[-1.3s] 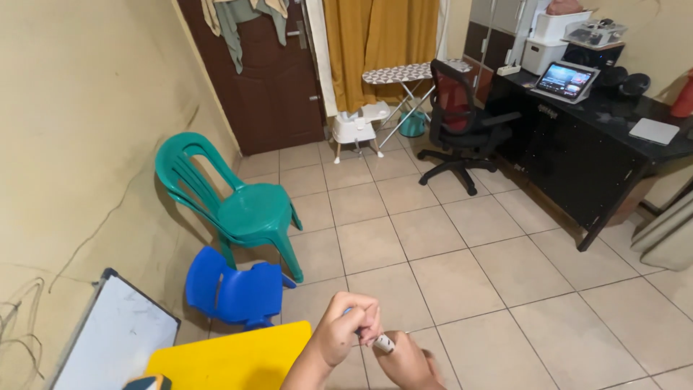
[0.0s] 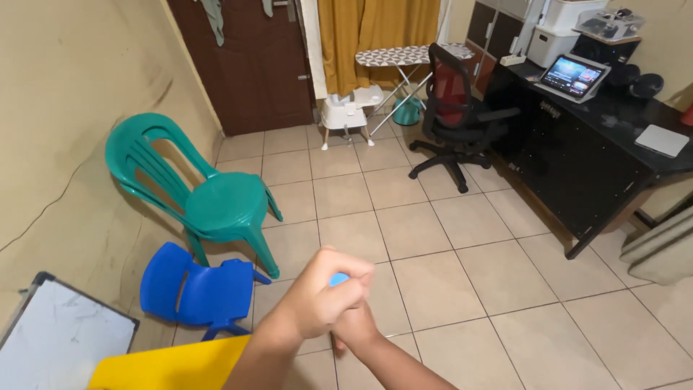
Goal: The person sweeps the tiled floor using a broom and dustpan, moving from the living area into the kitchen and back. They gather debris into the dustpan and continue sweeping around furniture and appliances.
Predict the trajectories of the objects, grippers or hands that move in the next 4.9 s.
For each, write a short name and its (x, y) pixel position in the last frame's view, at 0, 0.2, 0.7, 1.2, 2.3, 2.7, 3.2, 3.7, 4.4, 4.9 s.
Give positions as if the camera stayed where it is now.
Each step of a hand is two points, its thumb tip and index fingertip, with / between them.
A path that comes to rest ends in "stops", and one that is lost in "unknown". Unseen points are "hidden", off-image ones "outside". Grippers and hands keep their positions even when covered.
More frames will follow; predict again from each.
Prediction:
white-handled broom with orange head: (339, 290) (329, 271) (297, 239) (304, 240) (323, 228) (283, 152) (328, 156) (304, 148) (243, 86) (268, 105)
left hand: (359, 291)/(339, 293) (340, 259)/(327, 268) (278, 204)/(262, 212) (271, 204)/(262, 213) (256, 192)/(250, 201) (280, 135)/(274, 140) (273, 109)/(266, 117) (283, 110)/(280, 118) (240, 65)/(236, 69) (225, 76)/(220, 83)
right hand: (324, 302)/(327, 307) (321, 289)/(322, 290) (296, 249)/(300, 254) (304, 252)/(307, 255) (303, 235)/(303, 237) (272, 165)/(277, 164) (302, 171)/(300, 169) (301, 170)/(302, 169) (246, 112)/(251, 116) (255, 127)/(257, 129)

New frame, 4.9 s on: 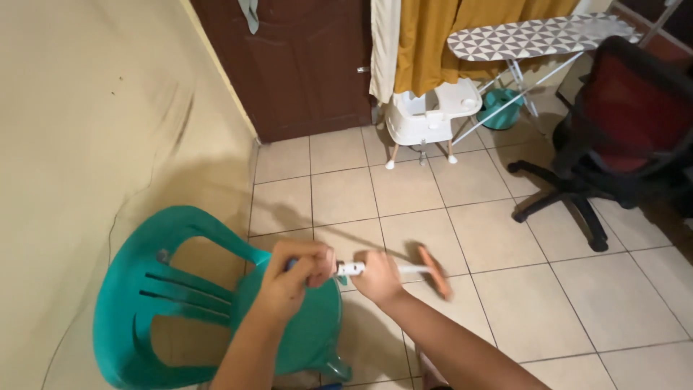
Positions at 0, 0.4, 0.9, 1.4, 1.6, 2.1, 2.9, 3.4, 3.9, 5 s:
white-handled broom with orange head: (396, 269) (360, 183) (364, 135) (357, 102) (336, 80) (298, 83) (291, 66) (243, 61) (278, 105) (459, 106)
left hand: (324, 262)/(314, 278) (380, 166)/(370, 174) (354, 92)/(345, 105) (335, 61)/(335, 62) (307, 33)/(301, 44) (285, 63)/(290, 67) (281, 29)/(286, 36) (250, 19)/(254, 28) (275, 73)/(284, 74) (453, 70)/(462, 74)
right hand: (351, 270)/(355, 270) (341, 196)/(336, 191) (355, 164)/(355, 162) (354, 128)/(358, 127) (337, 108)/(338, 112) (291, 104)/(281, 102) (293, 97)/(291, 97) (251, 86)/(248, 93) (286, 133)/(286, 134) (459, 144)/(465, 141)

